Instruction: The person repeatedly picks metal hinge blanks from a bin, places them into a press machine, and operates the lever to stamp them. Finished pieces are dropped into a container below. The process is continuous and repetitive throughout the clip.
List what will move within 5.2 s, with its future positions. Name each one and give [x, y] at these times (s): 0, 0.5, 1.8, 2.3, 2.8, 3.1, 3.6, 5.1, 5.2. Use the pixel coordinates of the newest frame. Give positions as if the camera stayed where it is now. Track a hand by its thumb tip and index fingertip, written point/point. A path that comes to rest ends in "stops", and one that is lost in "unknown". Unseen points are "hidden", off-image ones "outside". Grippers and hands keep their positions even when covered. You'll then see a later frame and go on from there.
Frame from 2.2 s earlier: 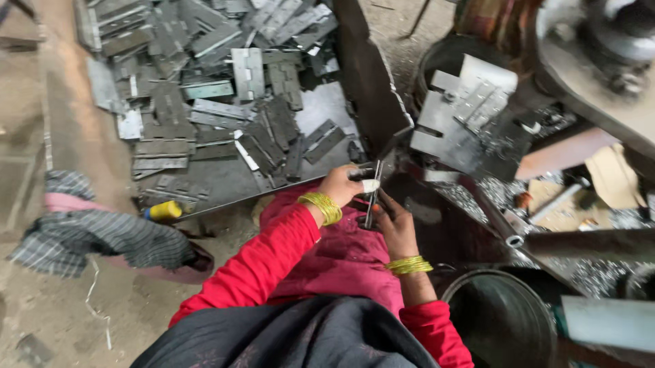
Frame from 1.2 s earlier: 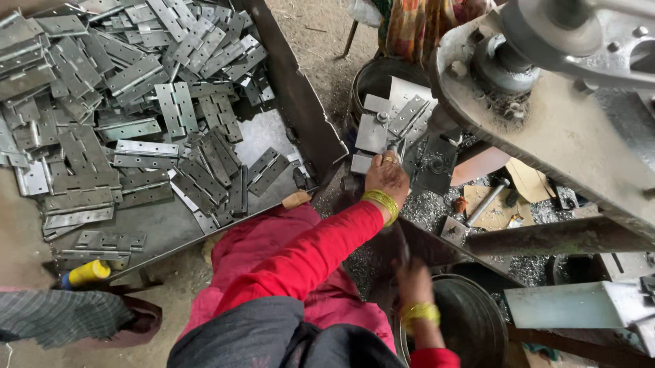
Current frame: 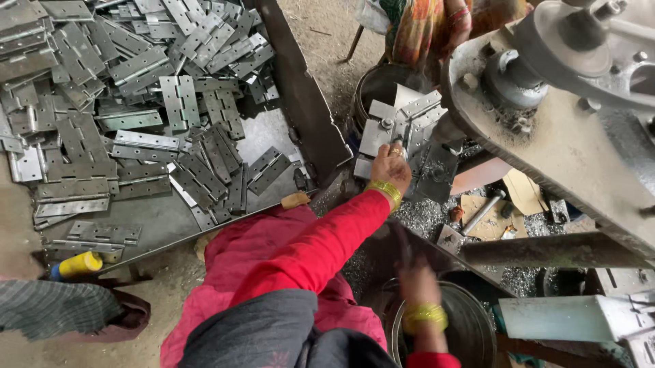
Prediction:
metal press lever: [404, 247] [417, 225] [403, 252] [409, 247] [396, 258] [406, 251] [410, 231] [395, 255] [397, 254]
steel hinge: [405, 139] [401, 141] [407, 143] [408, 136] [412, 135] [414, 126] hidden hidden hidden
left hand: [384, 139]/[395, 137] [394, 163]/[391, 165] [382, 144]/[387, 134] [375, 142]/[384, 134] [396, 158]/[400, 136] [396, 156]/[404, 141] [388, 177]/[393, 160] [388, 152]/[395, 146] [386, 153]/[392, 146]
right hand: [399, 257]/[413, 262] [423, 237]/[437, 240] [400, 267]/[412, 272] [397, 265]/[407, 269] [395, 265]/[404, 271] [400, 264]/[412, 272] [413, 239]/[451, 228] [394, 264]/[405, 268] [393, 265]/[403, 271]

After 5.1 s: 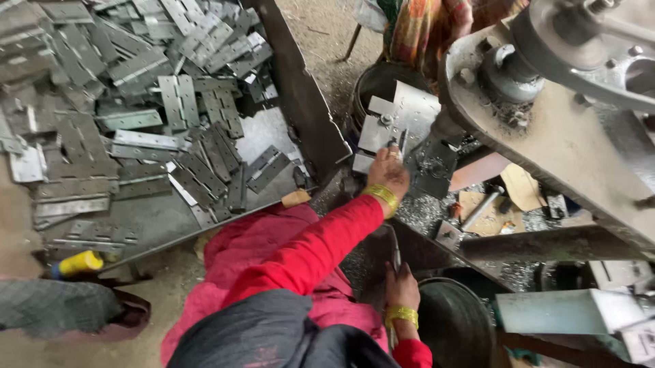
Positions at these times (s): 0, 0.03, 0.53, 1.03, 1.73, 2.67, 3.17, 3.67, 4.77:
metal press lever: [395, 252] [397, 252] [400, 250] [401, 254] [412, 213] [411, 211] [408, 237] [396, 251] [394, 258]
steel hinge: [400, 144] [400, 143] [407, 135] [412, 122] [411, 126] [411, 126] [411, 126] [411, 126] hidden
steel hinge: [265, 169] [265, 169] [265, 169] [265, 169] [278, 168] [278, 175] [397, 164] [395, 153] [413, 125]
left hand: [387, 150]/[394, 143] [385, 151]/[391, 144] [385, 131]/[394, 132] [410, 148]/[411, 140] [276, 171]/[264, 152] [277, 171]/[277, 170] [394, 192]/[396, 176] [391, 154]/[398, 151] [385, 113]/[393, 113]
right hand: [394, 261]/[405, 265] [393, 262]/[403, 269] [393, 264]/[403, 269] [394, 263]/[402, 269] [426, 207]/[441, 205] [408, 216]/[432, 213] [400, 248]/[417, 240] [391, 262]/[404, 265] [396, 263]/[407, 270]

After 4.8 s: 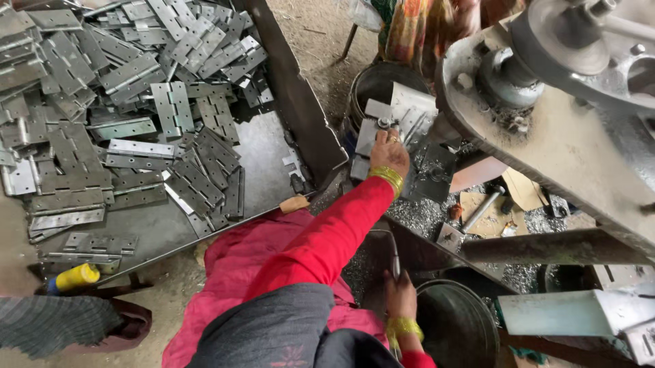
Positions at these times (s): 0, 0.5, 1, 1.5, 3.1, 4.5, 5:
metal press lever: [395, 261] [413, 244] [411, 237] [401, 246] [408, 245] [420, 225] [408, 232]
steel hinge: hidden [402, 191] [397, 173] [397, 160] [409, 126] stops
steel hinge: hidden hidden hidden hidden [210, 150] [401, 173] [394, 169]
left hand: [383, 114]/[391, 115] [392, 210]/[391, 197] [390, 200]/[385, 196] [390, 163]/[402, 161] [246, 162]/[216, 147] [390, 180]/[385, 172] [387, 195]/[385, 192]
right hand: [397, 266]/[408, 272] [425, 232]/[469, 220] [405, 236]/[428, 233] [397, 259]/[409, 264] [395, 262]/[410, 262] [426, 204]/[441, 202] [406, 244]/[415, 240]

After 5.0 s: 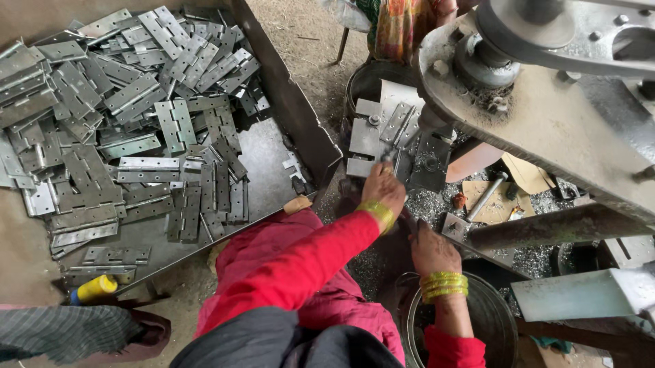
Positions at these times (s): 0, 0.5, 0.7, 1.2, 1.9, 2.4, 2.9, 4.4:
metal press lever: [411, 225] [404, 247] [414, 229] [408, 248] [415, 238] [421, 241] [414, 226] [401, 250]
steel hinge: [393, 164] [390, 150] [396, 145] [399, 130] [405, 127] hidden hidden hidden
steel hinge: hidden hidden hidden hidden hidden [420, 154] [394, 152] [403, 121]
left hand: [388, 190]/[386, 187] [387, 158]/[392, 155] [379, 149]/[383, 150] [375, 135]/[386, 135] [388, 162]/[385, 160] [433, 167]/[432, 162] [399, 174]/[396, 169] [376, 120]/[391, 122]
right hand: [411, 237]/[420, 232] [398, 263]/[413, 261] [408, 248]/[423, 251] [404, 257]/[420, 262] [416, 249]/[439, 245] [433, 224]/[469, 220] [411, 237]/[435, 234] [394, 264]/[406, 267]

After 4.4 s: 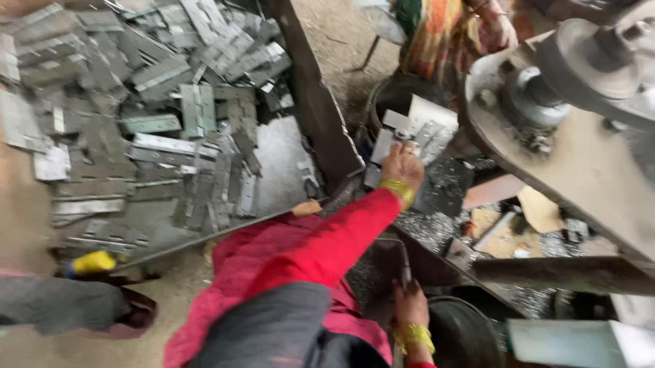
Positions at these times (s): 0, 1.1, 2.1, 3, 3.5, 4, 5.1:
metal press lever: [404, 268] [434, 268] [415, 249] [418, 255] [422, 249] [419, 253] [408, 269]
steel hinge: hidden [315, 197] [408, 174] [416, 159] [417, 160] [416, 161] [426, 141]
left hand: [400, 134]/[415, 139] [298, 205]/[298, 199] [403, 205]/[400, 199] [395, 162]/[403, 166] [392, 164]/[389, 164] [407, 166]/[412, 168] [417, 160]/[413, 165]
right hand: [394, 281]/[405, 285] [337, 233]/[339, 220] [417, 267]/[427, 261] [411, 269]/[421, 274] [422, 259]/[435, 266] [415, 269]/[427, 275] [405, 276]/[416, 285]

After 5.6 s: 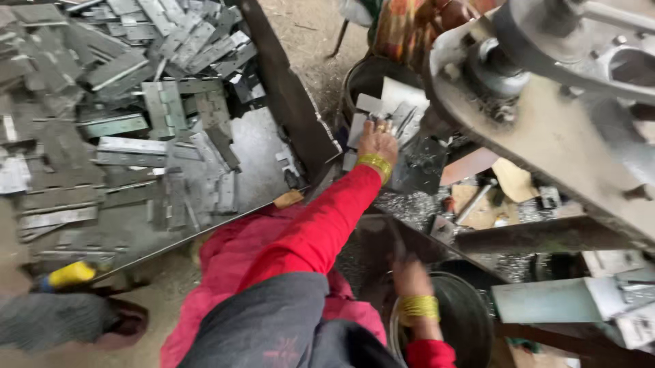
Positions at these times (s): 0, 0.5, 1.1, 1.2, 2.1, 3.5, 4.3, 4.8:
metal press lever: [399, 245] [411, 235] [403, 225] [390, 246] [390, 248] [394, 230] [403, 212] [400, 227]
steel hinge: hidden [422, 155] [387, 153] [387, 150] [395, 128] [399, 120] stops
steel hinge: hidden hidden hidden hidden hidden [219, 168] [383, 166] [384, 156]
left hand: [384, 146]/[378, 140] [414, 176]/[427, 166] [393, 180]/[386, 176] [385, 175]/[376, 173] [382, 138]/[388, 134] [237, 194]/[216, 183] [371, 165]/[373, 147] [384, 185]/[380, 179]
right hand: [386, 255]/[400, 263] [434, 213]/[473, 207] [403, 236]/[421, 233] [384, 254]/[399, 255] [392, 256]/[403, 262] [385, 243]/[408, 235] [412, 226]/[423, 223] [397, 245]/[409, 237]

